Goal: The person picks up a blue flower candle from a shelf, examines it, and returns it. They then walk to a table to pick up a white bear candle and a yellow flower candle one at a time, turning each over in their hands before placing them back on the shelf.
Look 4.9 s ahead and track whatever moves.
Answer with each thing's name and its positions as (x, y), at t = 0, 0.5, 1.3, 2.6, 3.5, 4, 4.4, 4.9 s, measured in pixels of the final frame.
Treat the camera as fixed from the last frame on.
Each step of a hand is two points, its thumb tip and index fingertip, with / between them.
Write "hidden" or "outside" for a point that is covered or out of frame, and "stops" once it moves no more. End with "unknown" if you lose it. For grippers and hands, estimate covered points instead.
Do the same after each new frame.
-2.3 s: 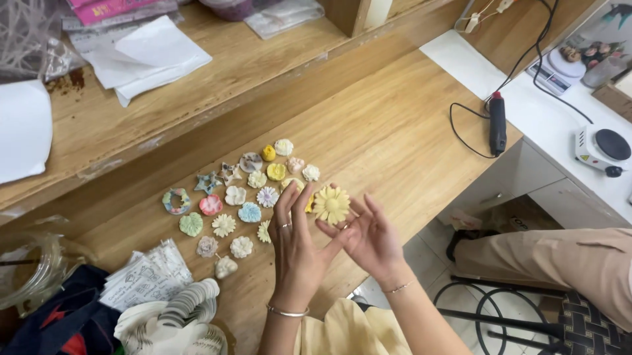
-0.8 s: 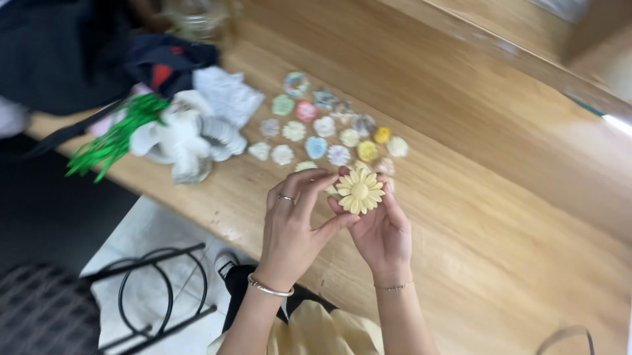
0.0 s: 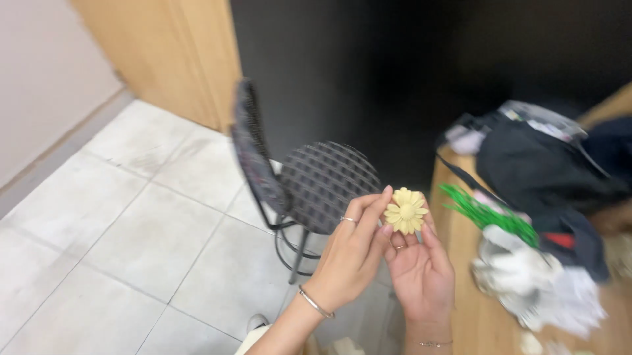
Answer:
pale yellow daisy candle: (406, 211) (170, 148) outside outside hidden hidden hidden hidden
left hand: (390, 231)/(392, 188) (160, 176)/(136, 135) outside outside unknown
right hand: (430, 225)/(420, 195) (207, 142)/(189, 136) outside outside unknown

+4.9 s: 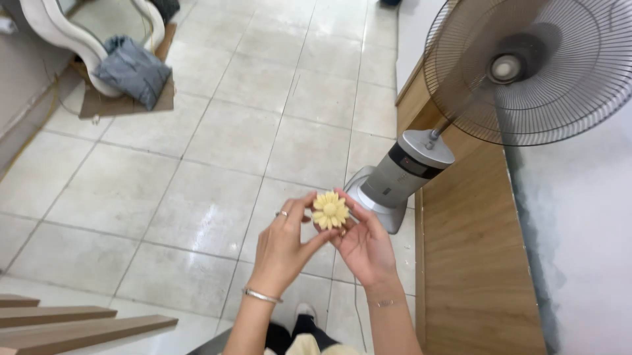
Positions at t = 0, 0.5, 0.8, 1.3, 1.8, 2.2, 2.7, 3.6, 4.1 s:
pale yellow daisy candle: (330, 210) (292, 89) (271, 31) outside outside outside outside outside outside
left hand: (335, 238)/(314, 199) (286, 97)/(281, 72) (259, 29)/(263, 7) outside outside outside outside outside outside
right hand: (360, 209)/(337, 195) (320, 91)/(305, 88) (293, 31)/(284, 28) outside outside outside outside outside outside

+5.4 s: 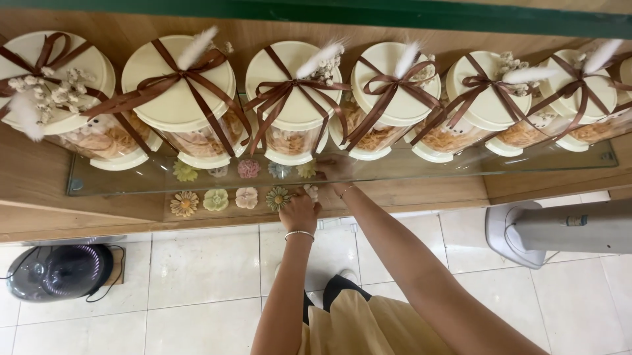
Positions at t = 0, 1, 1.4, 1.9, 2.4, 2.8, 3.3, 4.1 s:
left hand: (318, 205)/(299, 195) (467, 334)/(453, 326) outside outside outside outside outside outside
right hand: (315, 164)/(316, 158) outside outside outside outside outside outside outside

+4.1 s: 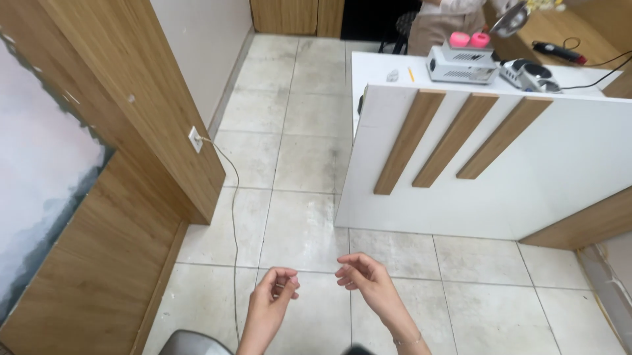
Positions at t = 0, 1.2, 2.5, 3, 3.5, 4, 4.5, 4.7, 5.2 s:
left hand: (294, 283)/(296, 280) (268, 93)/(268, 95) outside outside outside outside outside outside outside
right hand: (347, 265)/(339, 264) (297, 77)/(293, 80) outside outside outside outside outside outside outside

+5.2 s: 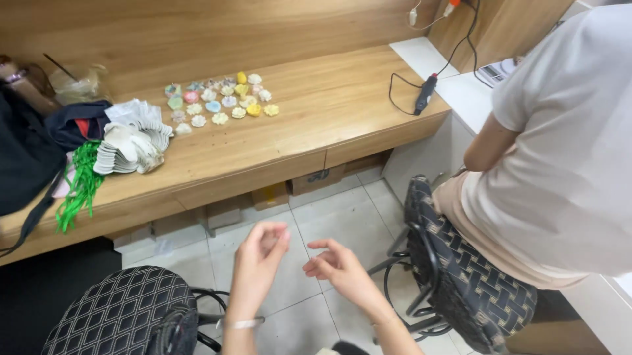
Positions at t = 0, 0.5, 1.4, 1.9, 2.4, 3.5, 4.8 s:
pale yellow daisy candle with notched petals: (271, 109) (271, 109) (271, 109) (271, 109) (271, 109) (277, 54) (225, 101)
left hand: (286, 239)/(283, 232) (301, 171)/(300, 168) (287, 133)/(281, 127) (278, 118)/(270, 103) (281, 121)/(273, 107) (283, 46)/(261, 20) (245, 85)/(204, 90)
right hand: (315, 259)/(308, 247) (313, 190)/(309, 186) (305, 122)/(305, 123) (297, 115)/(298, 117) (292, 121)/(294, 123) (296, 44)/(277, 46) (236, 73)/(218, 87)

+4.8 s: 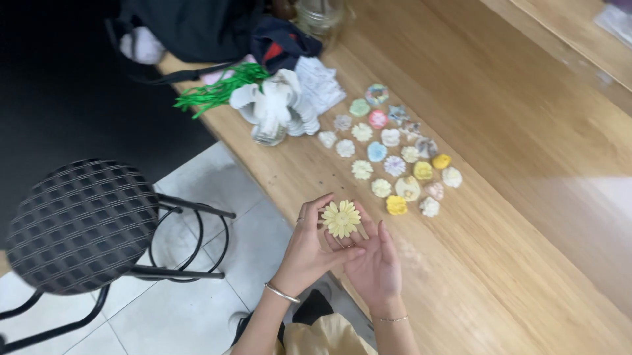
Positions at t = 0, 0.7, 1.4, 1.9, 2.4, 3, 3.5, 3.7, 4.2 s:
pale yellow daisy candle with notched petals: (341, 218) outside outside outside hidden hidden hidden hidden hidden
left hand: (363, 254)/(329, 194) outside outside unknown
right hand: (384, 222)/(352, 203) outside outside outside unknown

